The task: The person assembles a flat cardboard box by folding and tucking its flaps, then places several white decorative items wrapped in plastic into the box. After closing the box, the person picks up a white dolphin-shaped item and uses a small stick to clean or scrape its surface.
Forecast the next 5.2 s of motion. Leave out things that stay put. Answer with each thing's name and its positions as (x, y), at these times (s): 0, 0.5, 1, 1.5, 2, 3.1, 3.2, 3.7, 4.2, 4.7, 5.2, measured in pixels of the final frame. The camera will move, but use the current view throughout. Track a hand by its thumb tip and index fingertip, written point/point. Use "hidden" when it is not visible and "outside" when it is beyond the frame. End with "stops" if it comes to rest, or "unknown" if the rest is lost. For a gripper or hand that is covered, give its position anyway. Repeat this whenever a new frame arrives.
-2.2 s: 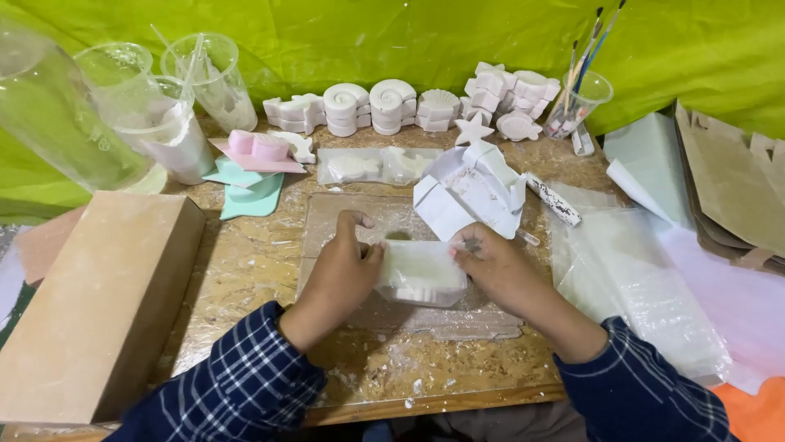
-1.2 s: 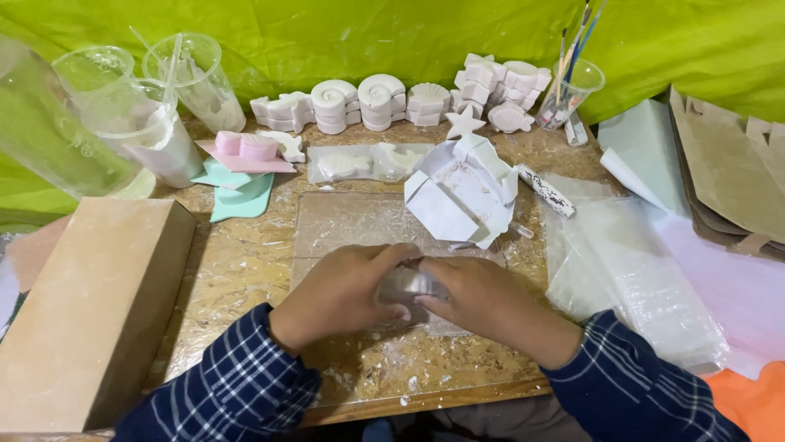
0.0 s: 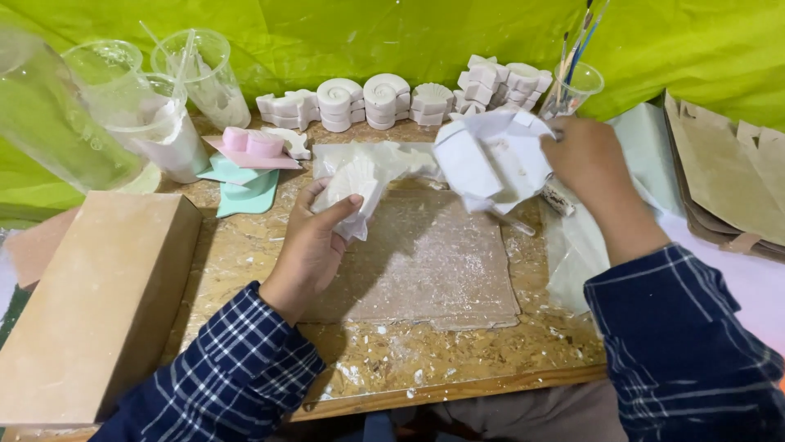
plastic-wrapped white scallop shell: (353, 193) (358, 192) (352, 177) (341, 175) (342, 179) (332, 177) stops
white folded paper tray: (497, 160) (558, 145) (563, 141) (592, 153) stops
foldable brown cardboard box blank: (736, 172) (736, 172) (736, 172) (736, 172) (736, 172) outside outside outside (590, 295) (565, 299) (498, 286)
left hand: (362, 197)/(334, 179) (362, 208)/(330, 185) (341, 188)/(289, 159) (334, 183)/(299, 163) (349, 193)/(330, 167) (361, 212)/(356, 188) (362, 211)/(355, 186) (389, 233)/(399, 207) (444, 288)/(434, 244) (435, 296)/(428, 227) (334, 301)/(339, 237)
right hand: (542, 139)/(546, 127) (612, 146)/(613, 155) (520, 166)/(514, 143) (512, 240)/(499, 227) (512, 239)/(504, 228) outside outside outside outside/(442, 381) (722, 310)/(729, 276) (681, 287)/(665, 277)

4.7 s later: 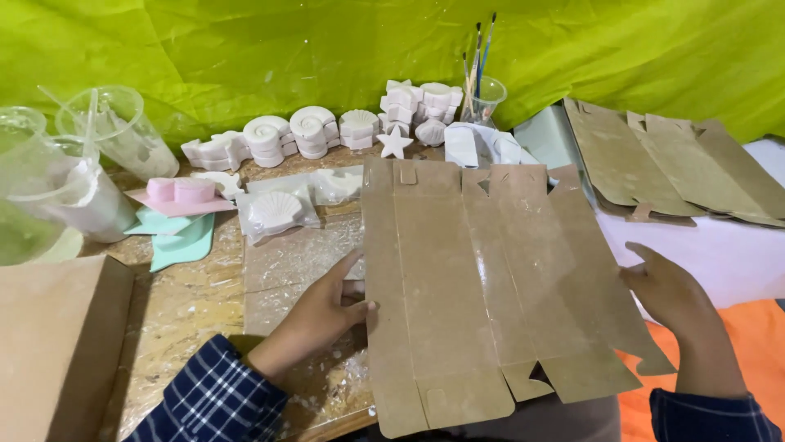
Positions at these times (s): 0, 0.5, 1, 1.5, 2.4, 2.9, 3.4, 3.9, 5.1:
foldable brown cardboard box blank: (491, 289) (425, 287) (389, 305) (389, 299) (406, 285) (416, 277) (416, 272) (412, 273) (408, 268)
left hand: (375, 308)/(362, 243) (273, 331)/(271, 268) (233, 366)/(234, 329) outside/(272, 441) (335, 384)/(337, 376) (346, 378)/(356, 362) (341, 378)/(350, 354) (340, 380)/(352, 367) (350, 375)/(363, 362)
right hand: (625, 273)/(628, 243) (584, 259)/(573, 253) (526, 272)/(528, 238) outside (362, 391)/(357, 408) (370, 389)/(369, 400) (375, 388)/(367, 385) (377, 384)/(372, 386) (373, 378)/(370, 388)

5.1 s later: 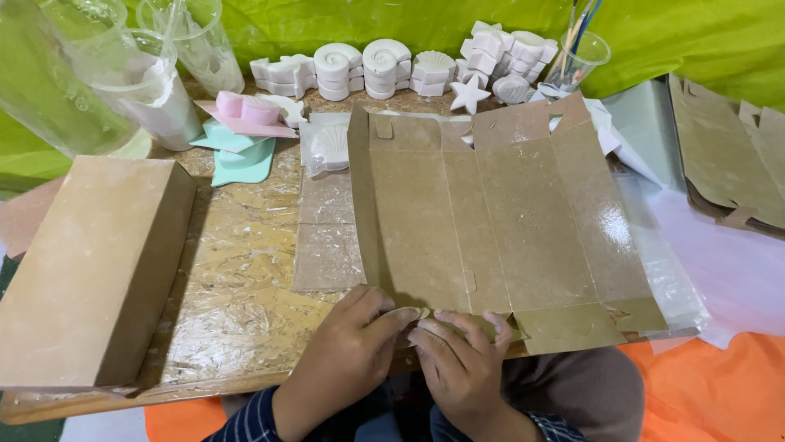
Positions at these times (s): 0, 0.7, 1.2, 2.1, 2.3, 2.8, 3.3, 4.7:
foldable brown cardboard box blank: (473, 226) (474, 226) (476, 226) (493, 192) (511, 226) (404, 262) (390, 239) (383, 235)
left hand: (399, 321)/(413, 311) (403, 331)/(406, 319) (388, 319)/(397, 330) (456, 399)/(457, 366) outside/(490, 430) (449, 403)/(452, 388) (481, 388)/(465, 344) (487, 325)/(480, 313)
right hand: (418, 328)/(413, 337) (424, 332)/(425, 320) (431, 331)/(416, 328) (669, 142)/(662, 158) (637, 36)/(625, 53) (287, 141)/(250, 146) (540, 377)/(503, 308) (508, 326)/(500, 319)

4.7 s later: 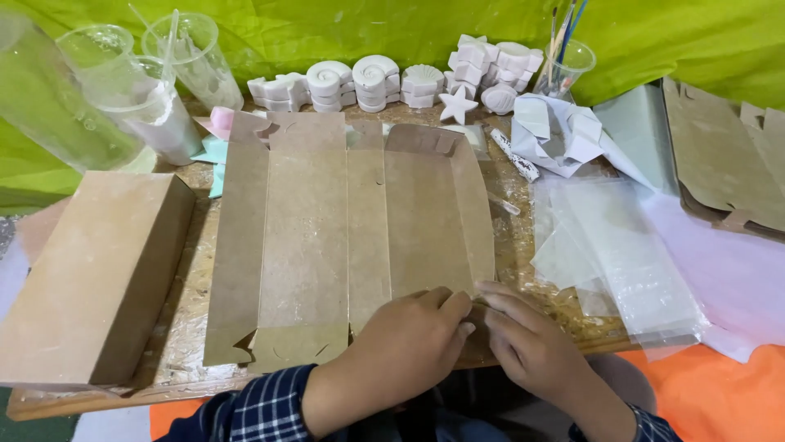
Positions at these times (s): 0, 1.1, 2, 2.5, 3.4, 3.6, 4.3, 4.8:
foldable brown cardboard box blank: (367, 239) (371, 226) stops
left hand: (465, 327)/(459, 315) (455, 297)/(454, 308) (449, 297)/(459, 302) (442, 311)/(466, 300) (451, 316)/(457, 315) (452, 311)/(458, 312) (454, 317)/(466, 309) (447, 311)/(471, 313)
right hand: (490, 329)/(483, 322) (490, 354)/(480, 334) (479, 313)/(471, 313) (501, 322)/(477, 321) (481, 329)/(477, 328) (476, 326)/(473, 330) (486, 323)/(474, 331) (471, 321)/(468, 322)

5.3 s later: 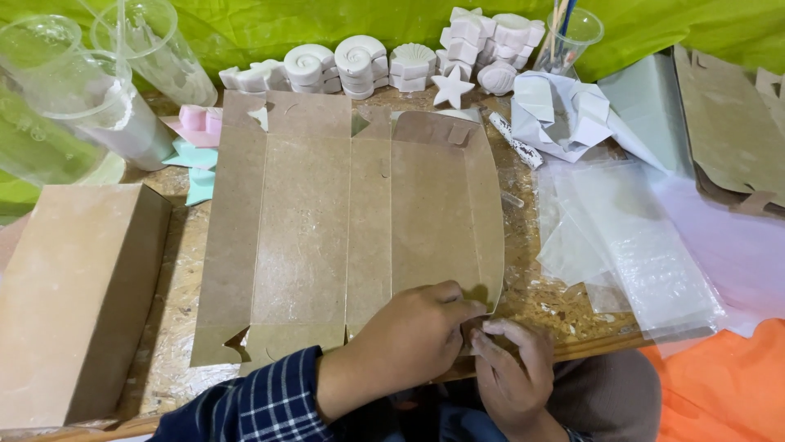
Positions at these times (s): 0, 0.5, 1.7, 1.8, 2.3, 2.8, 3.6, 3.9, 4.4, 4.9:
foldable brown cardboard box blank: (369, 227) (369, 228) (370, 228) (370, 228) (372, 230) (377, 231) (378, 241) (379, 241) (410, 255) (406, 246)
left hand: (455, 325)/(488, 309) (455, 326)/(484, 313) (453, 325)/(477, 304) (455, 320)/(481, 313) (480, 362)/(492, 321) (486, 355)/(466, 344) (461, 350)/(470, 344) (458, 353)/(471, 352) outside/(381, 357) (331, 351)/(334, 345)
right hand: (478, 330)/(472, 333) (480, 329)/(474, 333) (478, 338)/(477, 333) (480, 338)/(479, 333) (495, 340)/(490, 332) (492, 348)/(496, 328) (502, 343)/(500, 332) (510, 337)/(505, 339) (591, 320)/(554, 323) (452, 376)/(457, 367)

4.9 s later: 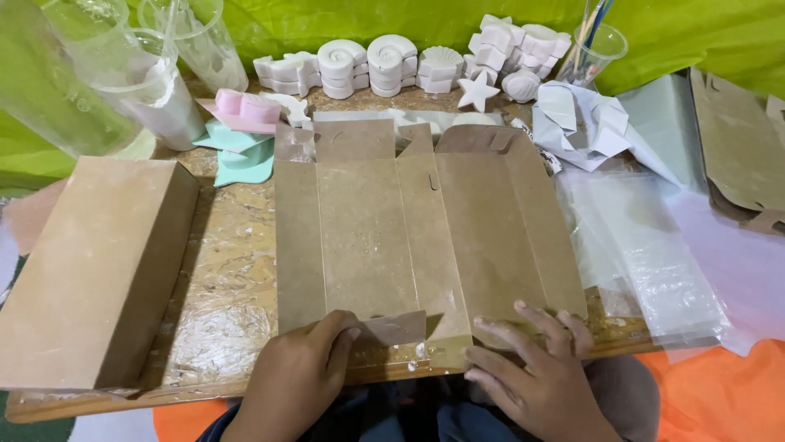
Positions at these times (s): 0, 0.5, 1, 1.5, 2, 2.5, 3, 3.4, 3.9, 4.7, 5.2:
foldable brown cardboard box blank: (428, 239) (433, 239) (426, 228) (428, 230) (425, 226) (420, 225) (427, 228) (428, 225) (422, 218) (432, 224) (422, 221)
left hand: (349, 337)/(352, 331) (367, 348)/(376, 339) (383, 352)/(383, 339) (403, 359)/(420, 334) (402, 347)/(415, 337) (419, 340)/(437, 323) (318, 377)/(354, 364) (343, 366)/(340, 353) (345, 355)/(346, 346) (363, 363)/(372, 342) (263, 338)/(226, 314)
right hand: (468, 367)/(473, 358) (450, 333)/(449, 337) (419, 336)/(426, 346) (439, 337)/(452, 326) (453, 337)/(443, 337) (431, 339)/(432, 337) (457, 315)/(461, 331) (421, 338)/(406, 328) (405, 336)/(400, 335) (398, 344)/(398, 347) (451, 359)/(444, 356)

